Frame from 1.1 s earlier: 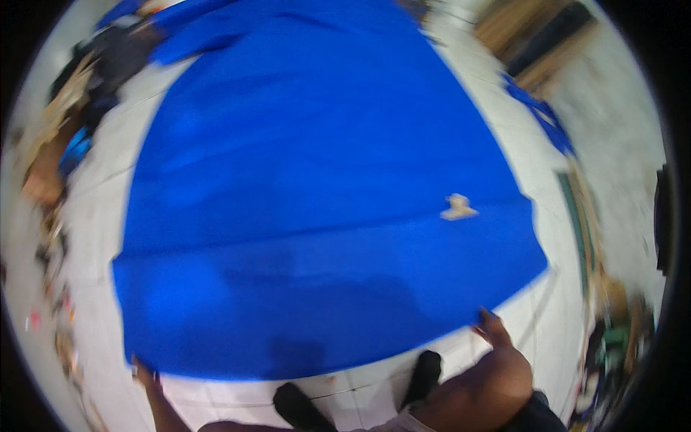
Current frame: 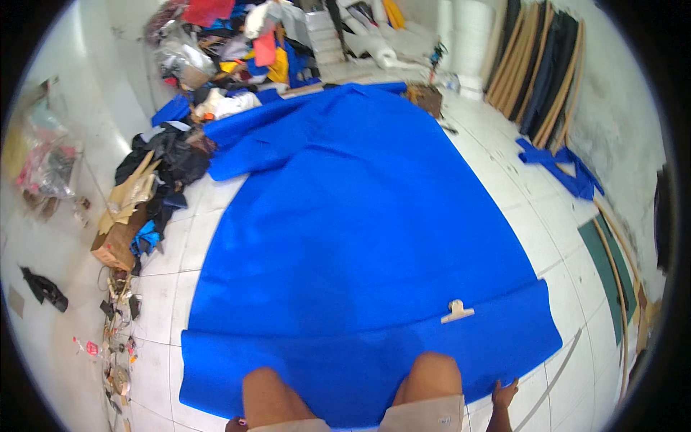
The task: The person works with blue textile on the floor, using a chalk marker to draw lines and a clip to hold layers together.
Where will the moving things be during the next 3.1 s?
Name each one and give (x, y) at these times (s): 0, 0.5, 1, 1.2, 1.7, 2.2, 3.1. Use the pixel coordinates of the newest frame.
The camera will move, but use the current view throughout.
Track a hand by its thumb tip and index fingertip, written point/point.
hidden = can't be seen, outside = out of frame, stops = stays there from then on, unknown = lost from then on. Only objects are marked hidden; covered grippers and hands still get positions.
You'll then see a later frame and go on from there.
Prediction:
large blue fabric sheet: (356, 248) (362, 232) (362, 232) (362, 232) (306, 173) (329, 203) (305, 177)
left hand: (245, 413)/(243, 410) (240, 361)/(237, 362) (242, 250)/(236, 243) (256, 241)/(250, 232) (238, 219)/(227, 217) (189, 294)/(179, 304) (199, 286)/(202, 293)
right hand: (501, 383)/(520, 377) (453, 287)/(463, 274) (333, 191)/(343, 188) (330, 171)/(332, 159) (338, 169)/(341, 166) (348, 206)/(354, 209) (266, 194)/(279, 206)

